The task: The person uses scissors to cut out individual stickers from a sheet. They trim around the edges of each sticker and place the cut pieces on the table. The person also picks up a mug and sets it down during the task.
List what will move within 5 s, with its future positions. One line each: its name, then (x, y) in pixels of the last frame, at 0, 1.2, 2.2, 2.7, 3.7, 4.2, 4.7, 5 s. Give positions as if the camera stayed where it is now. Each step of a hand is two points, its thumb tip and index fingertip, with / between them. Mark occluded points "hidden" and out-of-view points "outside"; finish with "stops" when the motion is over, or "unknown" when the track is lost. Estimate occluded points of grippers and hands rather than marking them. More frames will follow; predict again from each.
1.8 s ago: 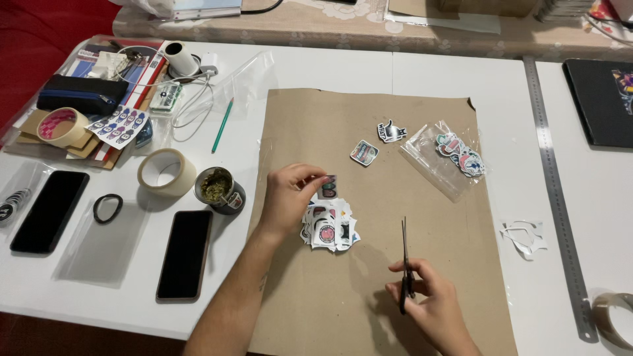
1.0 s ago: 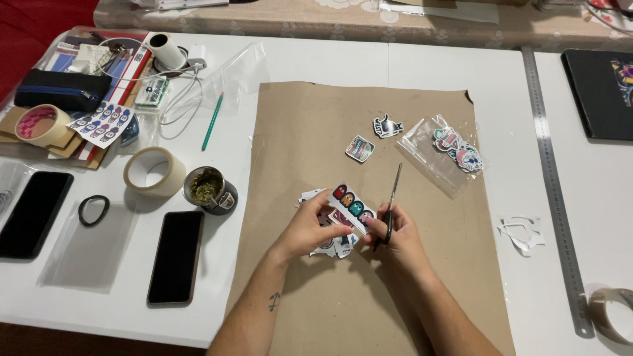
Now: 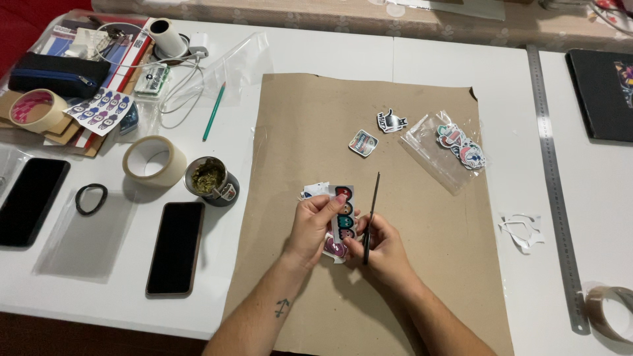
black-handled scissors: (371, 222) (431, 225) (439, 257) (440, 254) (438, 260) (442, 265) (437, 280) (436, 280)
four-ghost Pac-Man sticker: (345, 213) (374, 207) (420, 195) (420, 197) (425, 198) (428, 201) (431, 211) (431, 212)
left hand: (351, 195)/(353, 207) (386, 219)/(390, 215) (429, 205)/(420, 217) (429, 207)/(423, 218) (436, 215)/(424, 221) (437, 218)/(425, 224) (436, 226)/(414, 232) (436, 228)/(417, 234)
right hand: (340, 239)/(354, 230) (396, 224)/(415, 225) (394, 279)/(410, 258) (396, 273)/(405, 257) (398, 278)/(410, 263) (401, 285)/(415, 286) (404, 304)/(417, 301) (403, 308)/(415, 299)

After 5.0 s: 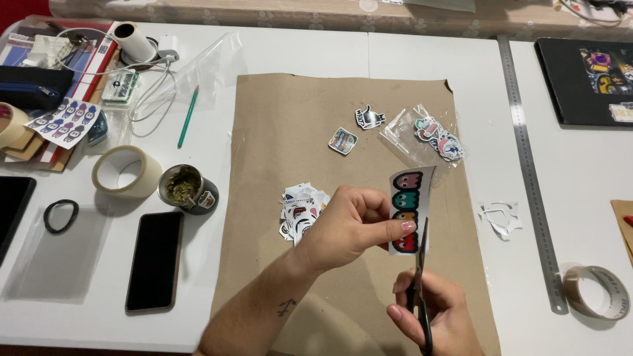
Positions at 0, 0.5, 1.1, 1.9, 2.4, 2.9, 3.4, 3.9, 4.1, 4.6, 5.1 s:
black-handled scissors: (418, 277) (419, 278) (421, 282) (417, 287) (415, 285) (416, 283) (417, 284) (416, 290) (416, 290) (421, 290) (422, 287)
four-ghost Pac-Man sticker: (408, 211) (408, 213) (405, 221) (404, 230) (405, 230) (405, 235) (408, 242) (413, 245) (414, 246) (411, 255) (412, 256)
left hand: (413, 226)/(396, 233) (412, 229)/(397, 233) (408, 217)/(402, 216) (405, 217)/(397, 225) (406, 219)/(394, 225) (408, 221)/(397, 229) (411, 228)/(402, 234) (416, 231)/(402, 239) (415, 231)/(401, 238) (415, 225)/(408, 234) (417, 225)/(410, 232)
right hand: (388, 306)/(399, 297) (389, 306)/(400, 302) (391, 309)/(403, 306) (390, 315)/(399, 308) (390, 312)/(402, 311) (391, 306)/(401, 305) (390, 305)/(398, 300) stops

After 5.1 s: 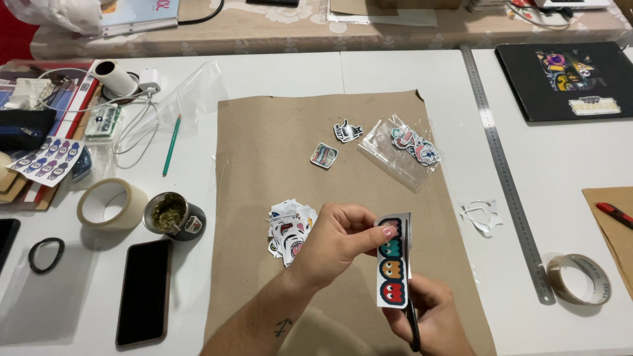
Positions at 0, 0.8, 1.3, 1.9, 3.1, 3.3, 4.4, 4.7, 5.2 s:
black-handled scissors: (409, 291) (413, 285) (415, 282) (418, 277) (436, 304) (441, 293) (412, 273) (416, 276) (419, 284)
four-ghost Pac-Man sticker: (393, 261) (397, 272) (401, 277) (401, 283) (387, 299) (392, 277) (369, 249) (370, 246) (372, 243)
left hand: (394, 230)/(388, 238) (402, 241)/(392, 250) (406, 245)/(407, 248) (407, 251)/(405, 255) (410, 274)/(391, 274) (387, 218)/(419, 235) (401, 247)/(395, 268) (402, 246)/(403, 258) (406, 250)/(409, 257)
right hand: (383, 303)/(392, 305) (397, 315)/(399, 305) (387, 308)/(399, 299) (384, 305)/(388, 261) (422, 331)/(428, 331) (407, 323)/(416, 319) (379, 295)/(388, 296) (382, 302)/(392, 298) (386, 307)/(398, 308)

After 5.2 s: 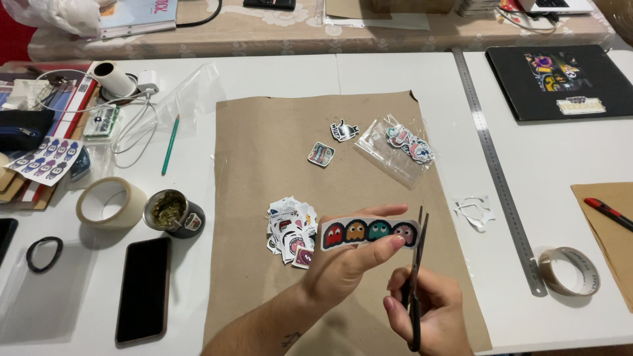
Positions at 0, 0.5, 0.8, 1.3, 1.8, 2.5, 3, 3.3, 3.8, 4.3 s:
black-handled scissors: (414, 275) (416, 268) (417, 268) (417, 268) (421, 280) (423, 283) (424, 293) (422, 293) (422, 297) (427, 294)
four-ghost Pac-Man sticker: (369, 233) (378, 220) (377, 228) (377, 227) (383, 222) (389, 229) (391, 234) (394, 241) stops
left hand: (401, 238)/(404, 245) (394, 237)/(403, 226) (393, 235)/(402, 235) (393, 234)/(398, 245) (399, 234)/(401, 238) (401, 243)/(400, 248) (400, 252)/(400, 251) (401, 254)/(394, 256) (400, 257)/(389, 259) (399, 257)/(388, 259)
right hand: (383, 298)/(395, 299) (382, 290)/(394, 288) (383, 290)/(391, 282) (383, 291)/(394, 290) (390, 302)/(400, 301) (396, 312)/(407, 306) (399, 320)/(411, 322) (399, 323)/(410, 319) (404, 327)/(413, 321) (410, 322)/(422, 319)

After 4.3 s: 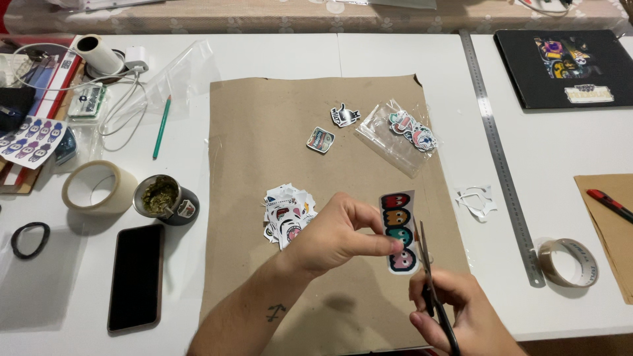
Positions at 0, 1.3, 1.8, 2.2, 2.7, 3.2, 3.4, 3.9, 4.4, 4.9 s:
black-handled scissors: (429, 285) (419, 283) (417, 284) (415, 282) (412, 273) (414, 273) (414, 273) (417, 275) (422, 273) (418, 270)
left hand: (402, 248)/(392, 250) (397, 247)/(378, 249) (396, 256)/(383, 256) (396, 254)/(382, 256) (400, 242)/(387, 247) (399, 244)/(387, 242) (400, 244)/(386, 245) (399, 254)/(386, 252) (409, 234)/(404, 241) (404, 231)/(405, 234)
right hand: (410, 313)/(423, 310) (407, 316)/(421, 311) (402, 318)/(416, 312) (400, 315)/(408, 306) (389, 298)/(397, 294) (389, 296)/(395, 289) (391, 296)/(396, 291) (396, 294)/(402, 293) (397, 294)/(409, 294) (394, 294)/(402, 295)

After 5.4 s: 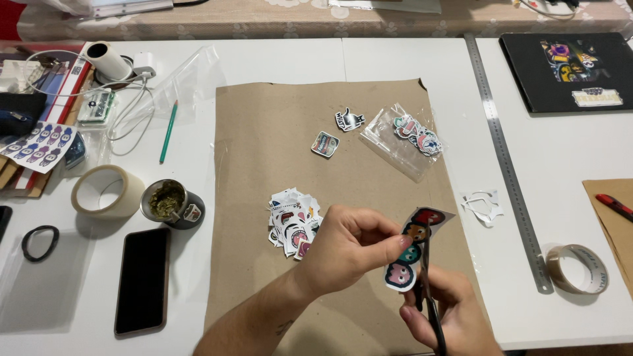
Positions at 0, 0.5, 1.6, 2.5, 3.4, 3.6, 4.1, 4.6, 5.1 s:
black-handled scissors: (424, 279) (418, 282) (427, 269) (427, 276) (427, 290) (425, 294) (432, 301) (424, 299) (421, 297)
four-ghost Pac-Man sticker: (413, 249) (406, 253) (414, 253) (411, 262) (408, 281) (403, 285) (407, 292) (397, 294) (393, 294)
left hand: (408, 243)/(406, 246) (405, 238)/(408, 236) (408, 240)/(397, 252) (408, 248)/(395, 256) (408, 266)/(398, 269) (406, 268)/(399, 271) (413, 275)/(398, 266) (406, 254)/(406, 255) (405, 255)/(406, 256)
right hand: (399, 305)/(404, 298) (393, 306)/(399, 301) (392, 298)/(403, 295) (394, 296)/(393, 292) (405, 313)/(401, 309) (403, 316)/(413, 320) (408, 328)/(417, 329) (396, 329)/(411, 330) (392, 326)/(405, 326)

